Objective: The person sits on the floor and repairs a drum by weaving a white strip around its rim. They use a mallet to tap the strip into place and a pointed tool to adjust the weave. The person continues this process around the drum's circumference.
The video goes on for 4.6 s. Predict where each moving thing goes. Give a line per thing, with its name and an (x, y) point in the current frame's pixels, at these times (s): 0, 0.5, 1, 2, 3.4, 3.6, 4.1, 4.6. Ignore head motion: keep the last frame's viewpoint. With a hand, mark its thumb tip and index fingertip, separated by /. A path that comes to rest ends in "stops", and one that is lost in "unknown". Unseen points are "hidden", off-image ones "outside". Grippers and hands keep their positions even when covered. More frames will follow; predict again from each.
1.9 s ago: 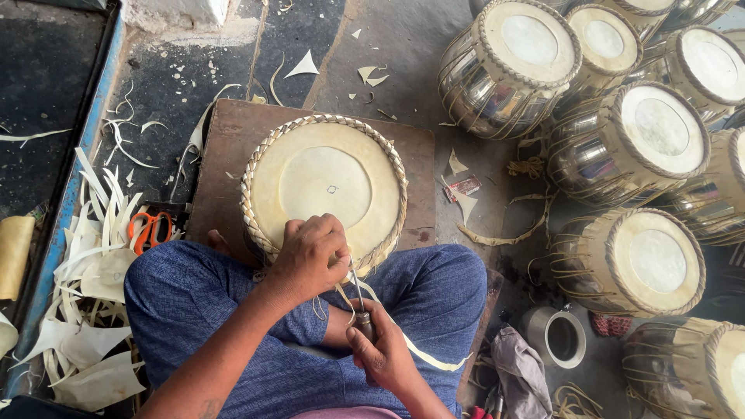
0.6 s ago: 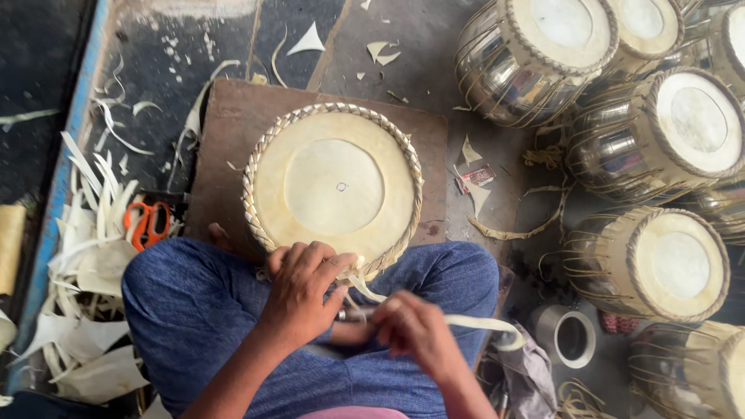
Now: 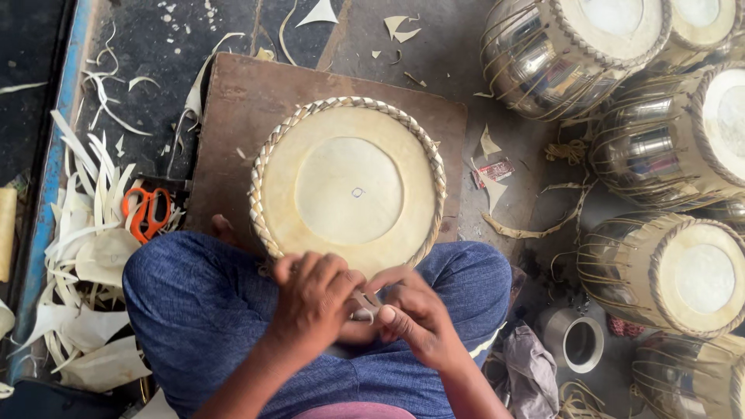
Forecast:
metal drum with braided rim: (347, 192) (351, 194) (356, 189) (360, 230) (357, 225) (363, 227) (381, 207) (366, 193)
wooden-handled awl: (365, 312) (359, 316) (387, 302) (440, 274) (417, 250) (413, 246) (402, 252) (399, 278)
white hide lacing strip: (480, 347) (481, 354) (388, 277) (391, 149) (371, 128) (370, 123) (392, 162) (364, 167)
left hand: (364, 297)/(360, 281) (350, 294)/(356, 285) (348, 218)/(346, 203) (395, 169)/(375, 172) (381, 174)/(373, 174) (383, 174)/(376, 174) (392, 207)/(387, 200) (369, 216)/(370, 210)
right hand: (390, 311)/(390, 326) (382, 334)/(383, 333) (396, 376)/(397, 361) (436, 294)/(449, 256) (412, 266)/(421, 233) (405, 257)/(412, 225) (395, 278)/(412, 247) (421, 255)/(404, 253)

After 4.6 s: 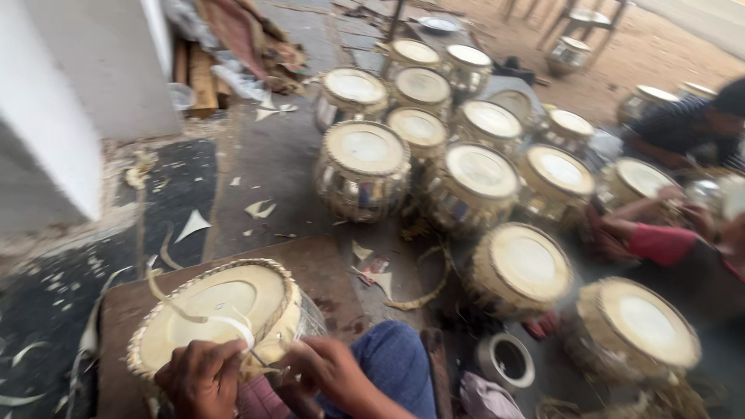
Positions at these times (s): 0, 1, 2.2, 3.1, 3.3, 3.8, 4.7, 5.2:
metal drum with braided rim: (227, 338) (224, 342) (207, 344) (209, 341) (207, 342) (203, 342) (223, 356) (255, 336)
wooden-handled awl: (291, 390) (297, 390) (297, 390) (297, 390) (297, 390) (297, 390) (290, 389) (340, 382)
white hide lacing strip: (215, 319) (214, 289) (192, 289) (191, 279) (195, 280) (191, 281) (198, 269) (274, 239)
left hand: (240, 354)/(237, 349) (235, 337)/(212, 334) (244, 342)/(234, 332) (235, 342)/(227, 338) (237, 339)/(230, 339) (237, 339)/(231, 341) (242, 335)/(225, 328) (275, 312)/(273, 304)
right hand: (295, 357)/(287, 366) (265, 331)/(267, 329) (258, 341)/(257, 330) (258, 335)/(253, 328) (253, 338)/(248, 326) (249, 336)/(251, 326) (292, 385)/(275, 380) (336, 396)/(338, 368)

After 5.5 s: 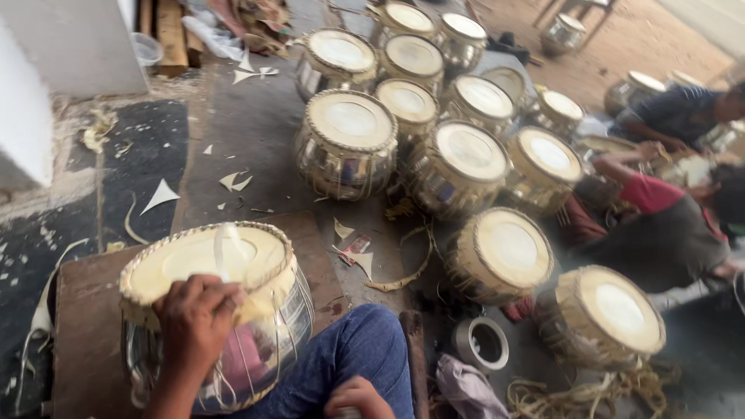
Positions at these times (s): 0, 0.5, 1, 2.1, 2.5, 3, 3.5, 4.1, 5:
metal drum with braided rim: (218, 312) (253, 300) (246, 295) (234, 285) (232, 276) (236, 299) (239, 290) (237, 280) (234, 284)
wooden-handled awl: (347, 413) outside (301, 415) (301, 415) (301, 415) (312, 416) (365, 335) (303, 281) (301, 280)
white hide lacing strip: (227, 242) (269, 261) (288, 320) (314, 368) (326, 371) (355, 379) stops
left hand: (245, 296)/(240, 290) (273, 309)/(275, 295) (267, 310)/(265, 293) (265, 309)/(260, 297) (263, 307)/(263, 296) (265, 291)/(258, 291) (254, 251)/(241, 241) (257, 245)/(233, 232) (263, 250)/(234, 241)
right hand: (333, 411)/(328, 397) (327, 409)/(317, 398) (313, 346)/(329, 345) (284, 318)/(293, 310) (287, 328)/(298, 323) outside (371, 344)/(348, 319) (301, 297)/(295, 266) (298, 300)/(293, 274)

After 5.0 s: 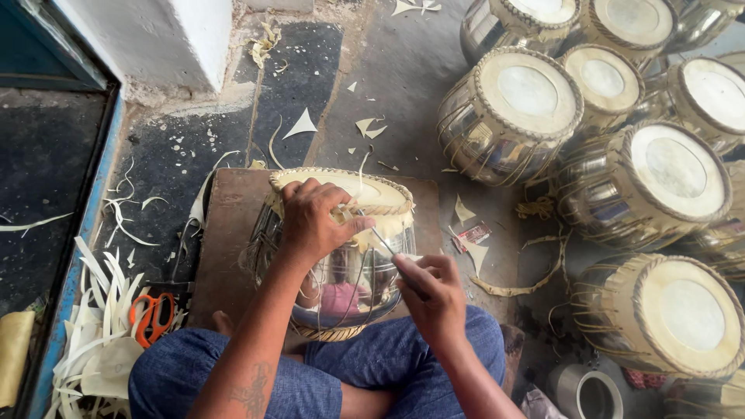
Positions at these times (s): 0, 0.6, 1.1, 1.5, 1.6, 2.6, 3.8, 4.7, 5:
metal drum with braided rim: (338, 250) (336, 255) (338, 265) (345, 274) (340, 278) (325, 292) (325, 292) (323, 284) (323, 292)
wooden-handled awl: (406, 269) (395, 269) (386, 284) (381, 360) (379, 364) (384, 384) (384, 384) (384, 384) (377, 349)
white hide lacing strip: (364, 175) (364, 175) (364, 175) (364, 175) (364, 175) (453, 337) (408, 367) (379, 314) (459, 367)
left hand: (375, 226)/(347, 206) (369, 219)/(341, 206) (369, 230)/(345, 220) (375, 311)/(377, 297) (371, 317)/(378, 306) (356, 341)/(349, 328) (337, 321)/(330, 321) (359, 323)/(348, 293) (353, 302)/(345, 272)
right hand: (397, 286)/(399, 259) (388, 283)/(395, 252) (384, 293)/(384, 262) (382, 373)/(383, 335) (386, 378)/(387, 344) (369, 329)/(369, 326) (372, 319)/(372, 290) (376, 333)/(385, 322) (374, 368)/(378, 327)

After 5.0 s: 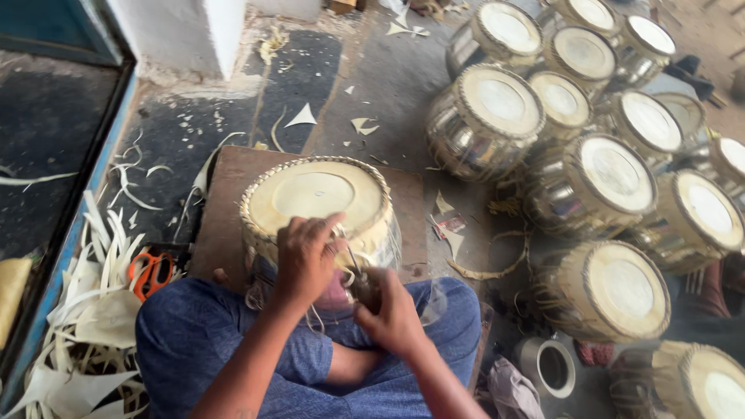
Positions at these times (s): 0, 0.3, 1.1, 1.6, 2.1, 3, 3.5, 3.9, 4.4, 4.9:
metal drum with braided rim: (320, 233) (328, 235) (334, 225) (334, 231) (364, 235) (329, 233) (322, 237) (325, 229) (334, 229) (333, 222)
wooden-handled awl: (363, 287) (366, 278) (359, 343) (359, 343) (356, 341) (590, 363) (553, 275) (364, 206) (322, 197) (327, 237)
white hide lacing strip: (433, 305) (319, 283) (304, 348) (318, 357) (333, 344) (332, 348) (306, 378) stops
left hand: (346, 241)/(342, 213) (339, 208)/(337, 186) (354, 257)/(352, 246) (353, 255)/(351, 247) (378, 260)/(375, 247) (341, 310)/(339, 298) (331, 276)/(325, 272) (327, 272)/(324, 258) (327, 261)/(325, 254) (316, 259)/(313, 258)
right hand: (359, 305)/(365, 268) (365, 302)/(364, 267) (359, 268)/(366, 265) (375, 289)/(379, 287) (353, 353)/(353, 335) (582, 367)/(601, 361) (590, 271)/(596, 244) (394, 184)/(392, 172) (335, 176)/(326, 183) (340, 206)/(342, 233)

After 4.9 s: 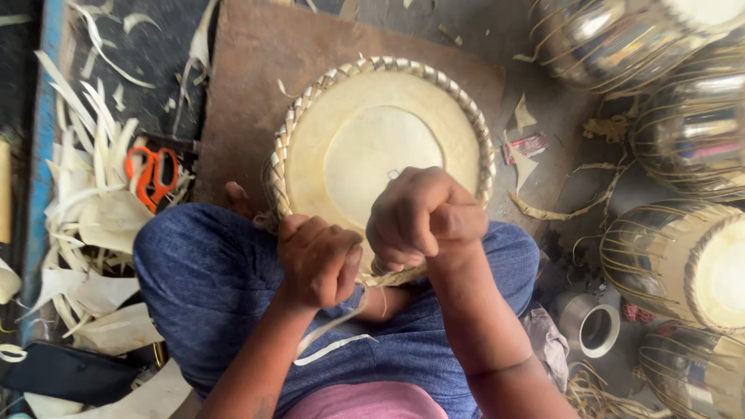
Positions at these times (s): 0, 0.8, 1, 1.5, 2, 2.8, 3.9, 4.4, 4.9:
metal drum with braided rim: (382, 171) (378, 193) stops
wooden-handled awl: (390, 250) (376, 241) stops
white hide lacing strip: (326, 343) (326, 361) (343, 365) (375, 368) (360, 345) (344, 382) (323, 363) (323, 359) (317, 356)
left hand: (360, 242)/(356, 239) (329, 285)/(317, 299) (316, 284)/(304, 293) (310, 299)/(324, 297) (335, 314)/(340, 320) (356, 346)/(366, 328) (349, 307)/(353, 307) (353, 304)/(355, 305) (357, 305)/(361, 300)
right hand: (417, 202)/(411, 237) (350, 329)/(350, 338) (370, 327)/(368, 341) (366, 342)/(358, 354) (406, 352)/(404, 359) (362, 361)/(363, 352) (345, 385)/(345, 351) (344, 388)/(343, 363) (374, 321)/(376, 313)

